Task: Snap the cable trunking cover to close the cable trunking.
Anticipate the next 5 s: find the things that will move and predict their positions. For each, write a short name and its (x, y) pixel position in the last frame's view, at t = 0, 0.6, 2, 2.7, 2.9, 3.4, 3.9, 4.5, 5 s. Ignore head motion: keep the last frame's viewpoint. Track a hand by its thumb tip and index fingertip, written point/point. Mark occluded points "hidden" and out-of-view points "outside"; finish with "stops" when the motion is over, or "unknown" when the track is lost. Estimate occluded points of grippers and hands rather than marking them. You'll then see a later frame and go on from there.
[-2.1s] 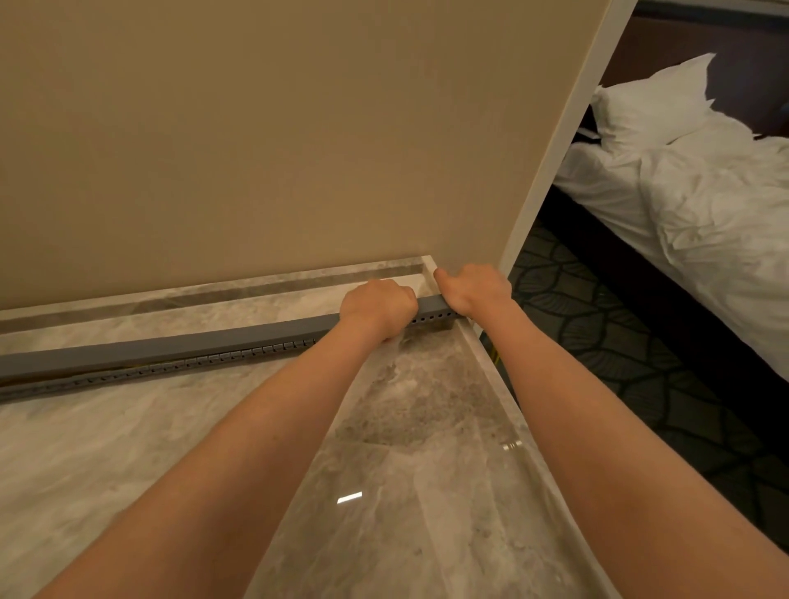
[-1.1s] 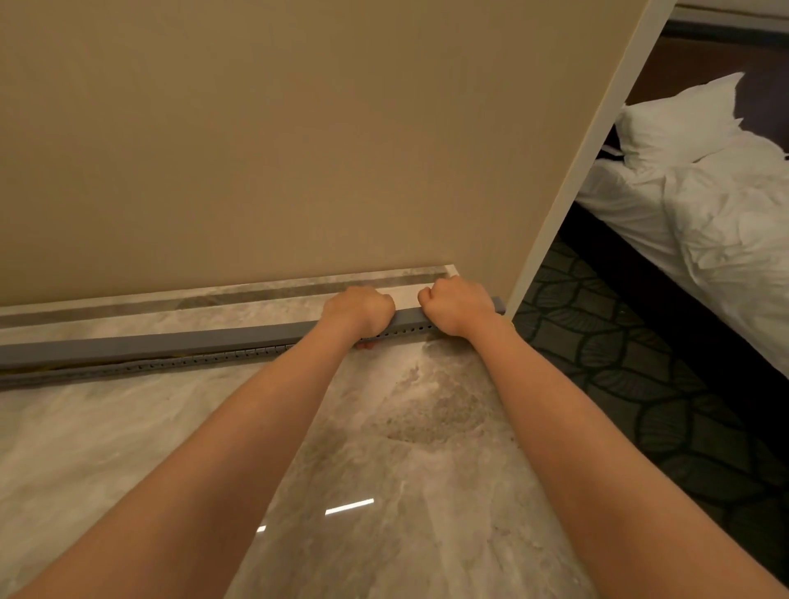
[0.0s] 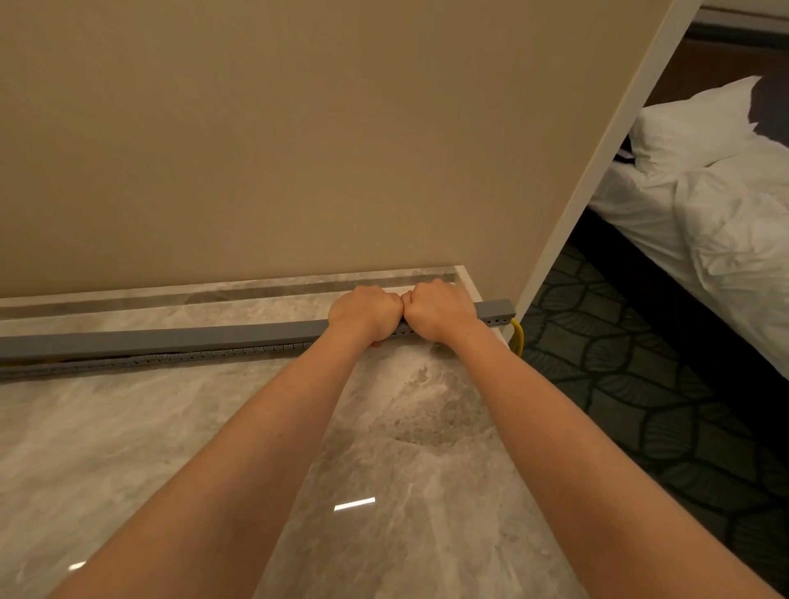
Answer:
grey cable trunking cover: (247, 333) (258, 331) (194, 338) (179, 339) (187, 337) (189, 346) (195, 328) (193, 315) (187, 312)
grey slotted cable trunking base: (247, 351) (251, 349) (195, 356) (180, 356) (188, 350) (190, 364) (196, 343) (194, 330) (189, 326)
left hand: (380, 302)/(384, 326) (395, 289)/(382, 316) (348, 337)/(336, 313) (315, 339)/(316, 315) (310, 346)/(311, 323) (340, 343)/(337, 321) (336, 321)/(337, 317) (311, 334)/(308, 334) (315, 315)/(321, 295)
right hand: (412, 296)/(408, 313) (500, 294)/(491, 316) (351, 332)/(348, 310) (340, 336)/(353, 322) (345, 342)/(355, 331) (336, 345)/(342, 350) (342, 340)/(353, 307) (345, 325)/(345, 294) (353, 325)/(348, 300)

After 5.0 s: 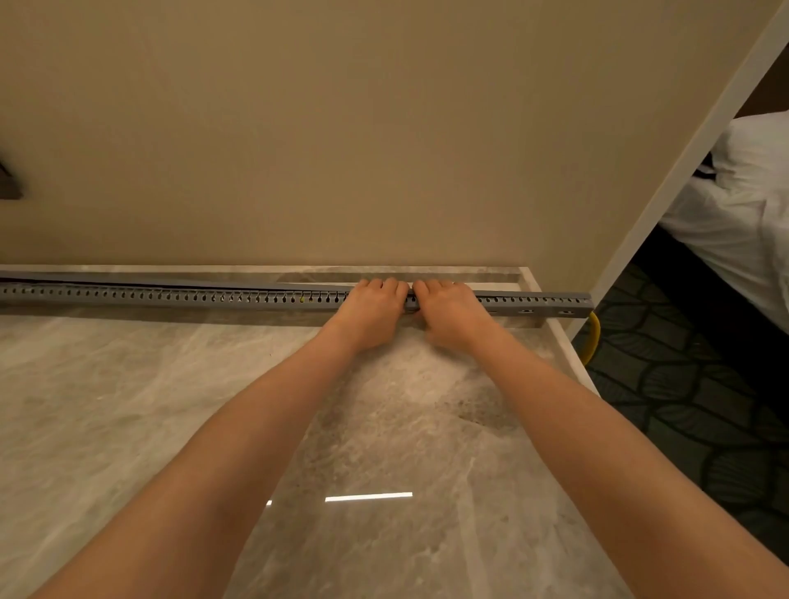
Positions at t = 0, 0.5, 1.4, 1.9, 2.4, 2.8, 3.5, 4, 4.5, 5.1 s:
grey cable trunking cover: (284, 288) (293, 285) (291, 286) (284, 309) (303, 319) (309, 320) (313, 320) (296, 317) (256, 317) (223, 318)
grey slotted cable trunking base: (284, 300) (293, 298) (291, 300) (285, 323) (303, 334) (309, 336) (312, 337) (296, 332) (243, 331) (203, 335)
left hand: (390, 300)/(395, 283) (408, 303)/(405, 276) (411, 307)/(407, 289) (424, 319)/(403, 310) (406, 297)/(394, 319) (405, 300)/(394, 317) (419, 297)/(404, 314) (406, 292)/(405, 314) (360, 290)/(343, 313) (311, 295)/(303, 321)
right hand: (423, 312)/(419, 290) (422, 309)/(424, 282) (423, 310)/(426, 290) (421, 324)/(426, 314) (425, 290)/(434, 315) (428, 298)/(425, 313) (445, 288)/(462, 314) (429, 290)/(428, 307) (420, 293)/(436, 323) (328, 292)/(339, 313)

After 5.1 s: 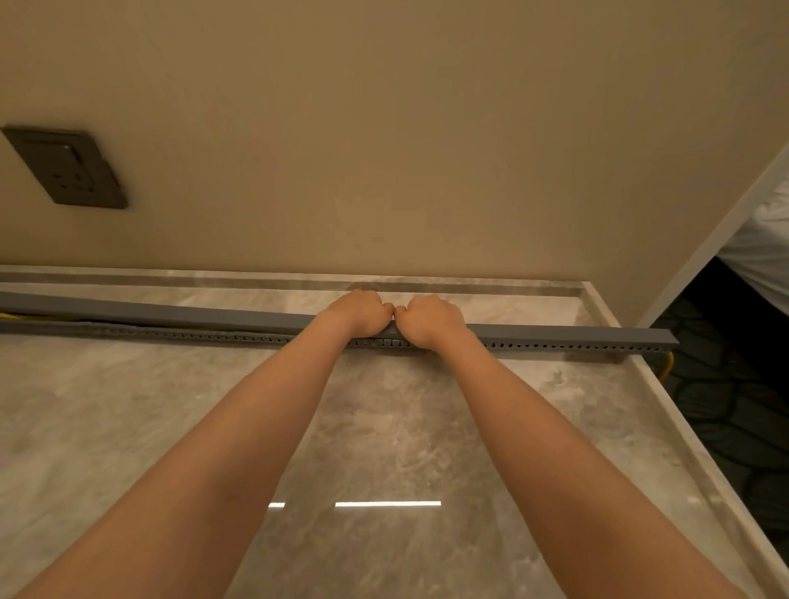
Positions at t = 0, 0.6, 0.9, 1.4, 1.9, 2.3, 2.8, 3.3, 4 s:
grey cable trunking cover: (302, 324) (275, 320) (235, 317) (189, 323) (174, 318) (126, 314) (108, 310) (131, 309) (121, 313)
grey slotted cable trunking base: (284, 340) (263, 337) (243, 337) (228, 342) (180, 337) (130, 335) (108, 326) (130, 325) (120, 329)
left hand: (384, 304)/(373, 329) (361, 299)/(357, 325) (262, 289)/(274, 293) (65, 313)/(80, 304) outside outside outside outside outside
right hand: (403, 302)/(409, 322) (380, 301)/(389, 316) (279, 302)/(283, 295) (67, 313)/(93, 307) (36, 343)/(49, 319) outside outside/(7, 291) (9, 308)/(35, 284) outside/(29, 295)

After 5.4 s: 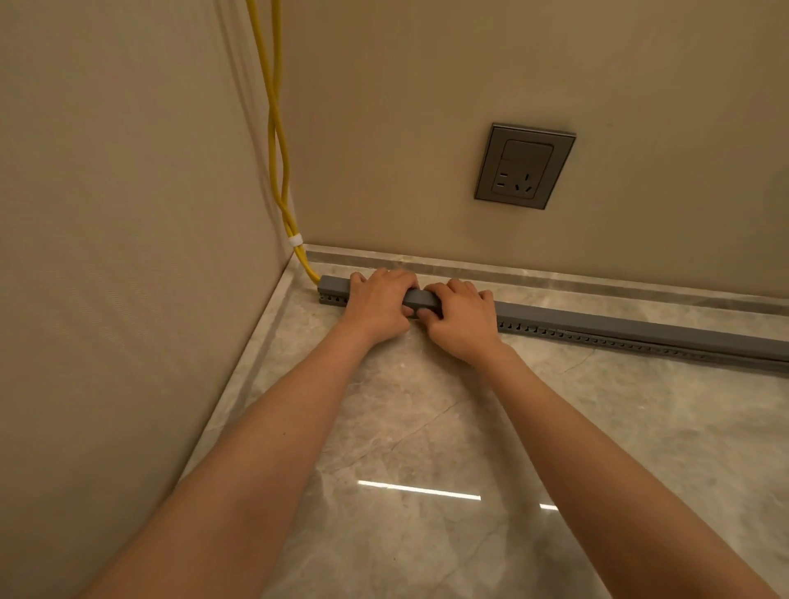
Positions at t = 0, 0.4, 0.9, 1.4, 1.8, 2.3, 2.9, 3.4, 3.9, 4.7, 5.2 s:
grey cable trunking cover: (549, 319) (548, 318) (556, 321) (564, 323) (559, 327) (559, 341) (536, 344) (523, 338) (526, 336) stops
grey slotted cable trunking base: (549, 332) (548, 334) (574, 340) (593, 343) (571, 343) (559, 326) (536, 328) (523, 323) (526, 323) stops
left hand: (409, 304)/(414, 287) (416, 302)/(414, 290) (412, 295)/(404, 297) (410, 291)/(394, 299) (404, 298)/(399, 286) (391, 315)/(395, 289) (345, 292)/(359, 295) (337, 311)/(343, 289) (340, 311)/(347, 294) stops
right hand: (425, 304)/(426, 288) (429, 306)/(419, 296) (426, 307)/(435, 299) (418, 303)/(424, 301) (413, 306)/(427, 303) (401, 316)/(411, 298) (377, 324)/(375, 292) (382, 316)/(390, 294) (381, 313)/(387, 299) (374, 299)/(380, 293) (371, 303)/(380, 292)

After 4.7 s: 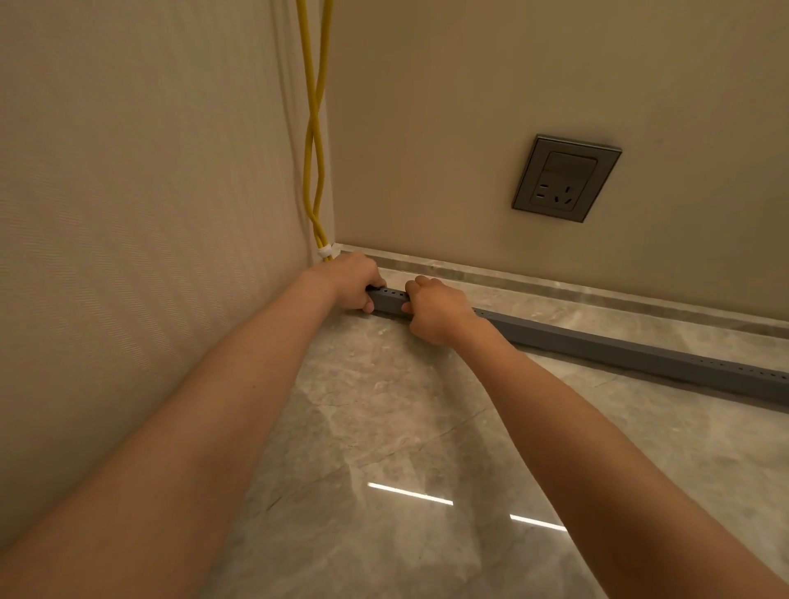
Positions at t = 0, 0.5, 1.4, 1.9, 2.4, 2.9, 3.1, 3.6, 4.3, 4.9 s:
grey cable trunking cover: (561, 342) (561, 345) (563, 325) (562, 323) (553, 324) (549, 324) (549, 324) (570, 327) (531, 322) (539, 324)
grey slotted cable trunking base: (561, 330) (560, 332) (561, 338) (560, 339) (551, 340) (547, 340) (547, 339) (600, 351) (530, 338) (537, 338)
left hand: (371, 304)/(380, 293) (372, 307)/(378, 296) (374, 292)/(381, 273) (367, 303)/(384, 257) (369, 299)/(374, 288) (371, 292)/(365, 291) (370, 296)/(369, 288) (367, 295)/(363, 283) (365, 298)/(364, 288) (373, 305)/(370, 294)
right hand: (405, 301)/(411, 295) (402, 305)/(411, 294) (406, 296)/(408, 272) (406, 287)/(408, 282) (406, 296)/(408, 290) (408, 300)/(406, 290) (406, 302)/(407, 290) (396, 279)/(423, 289) (402, 259)/(402, 267) (389, 272)/(392, 293)

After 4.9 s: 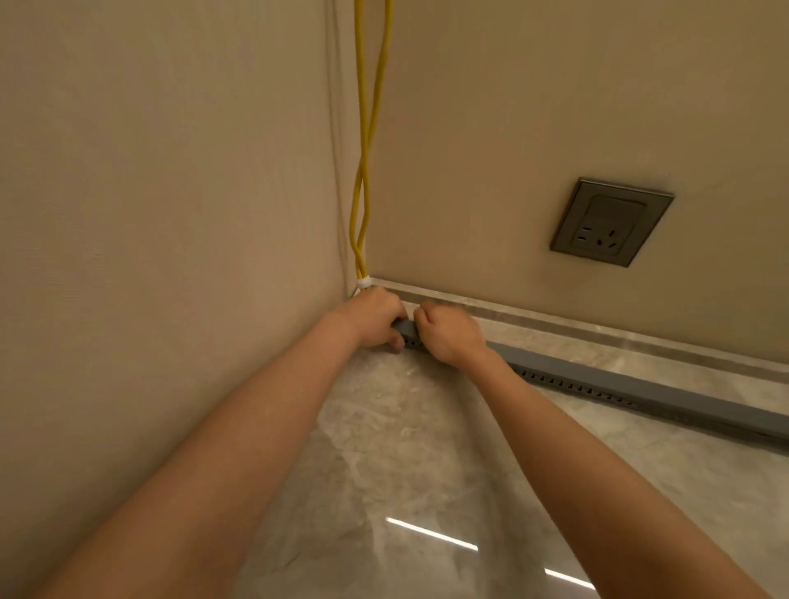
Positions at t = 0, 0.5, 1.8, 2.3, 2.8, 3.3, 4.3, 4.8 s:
grey cable trunking cover: (579, 374) (592, 383) (592, 396) (626, 396) (631, 390) (621, 388) stops
grey slotted cable trunking base: (577, 389) (602, 403) (592, 411) (626, 410) (630, 408) (619, 407) (625, 409) (629, 410)
left hand: (401, 343)/(398, 330) (401, 343)/(400, 323) (394, 353)/(402, 334) (397, 338)/(416, 323) (449, 351)/(461, 341) (461, 362)/(461, 349) (467, 358)/(471, 338) (465, 362)/(469, 336)
right hand: (419, 310)/(421, 331) (408, 333)/(420, 332) (409, 350)/(413, 333) (464, 372)/(466, 343) (476, 362)/(473, 344) (480, 367)/(482, 345) (484, 361)/(476, 347) (484, 350)/(483, 344)

